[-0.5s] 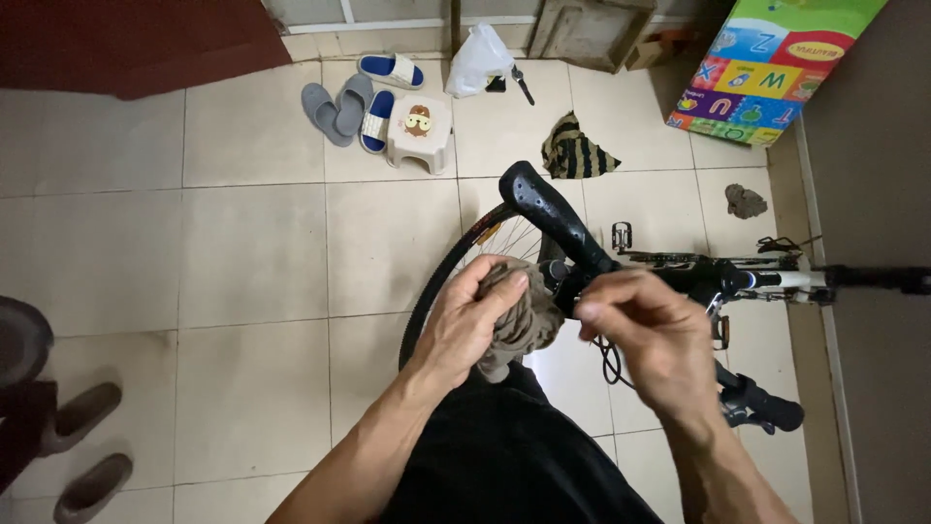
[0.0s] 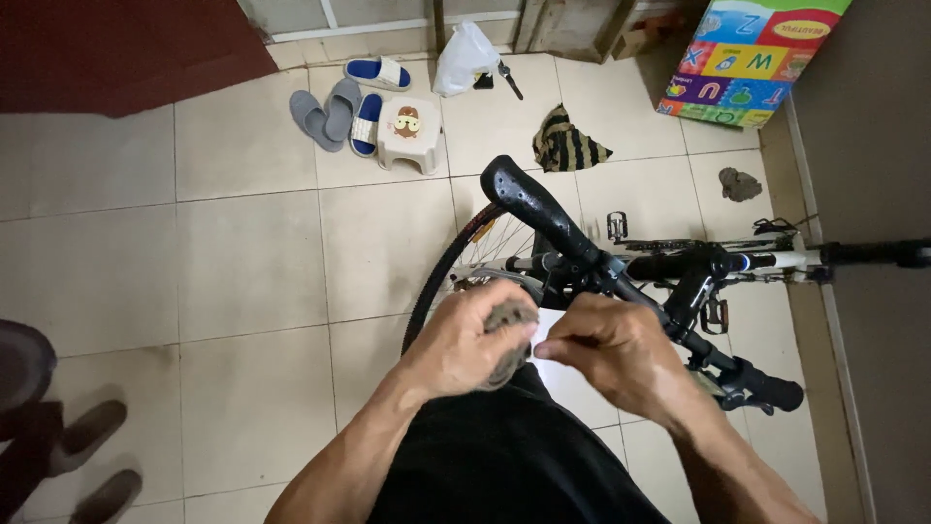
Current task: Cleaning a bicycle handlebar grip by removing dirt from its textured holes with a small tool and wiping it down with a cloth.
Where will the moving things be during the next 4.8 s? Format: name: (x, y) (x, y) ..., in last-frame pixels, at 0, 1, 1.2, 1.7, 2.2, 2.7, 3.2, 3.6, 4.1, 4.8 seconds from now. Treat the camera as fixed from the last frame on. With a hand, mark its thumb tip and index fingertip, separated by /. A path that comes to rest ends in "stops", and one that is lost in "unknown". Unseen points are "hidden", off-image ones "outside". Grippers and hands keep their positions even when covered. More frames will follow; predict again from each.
crumpled gray-brown cloth: (509, 338) (523, 262) stops
left hand: (527, 329)/(535, 317) (530, 247)/(518, 205) (525, 246)/(496, 194) (528, 254)/(503, 190) (526, 255)/(506, 192) (526, 258)/(509, 196) (524, 258)/(512, 200) (532, 255)/(498, 198) (525, 257)/(510, 198) (525, 259)/(510, 198)
right hand: (543, 353)/(547, 355) (569, 238)/(572, 225) (569, 239)/(573, 224) (564, 240)/(571, 231) (568, 236)/(568, 232) (570, 236)/(569, 230) (568, 235)/(569, 232) (560, 227)/(562, 223) stops

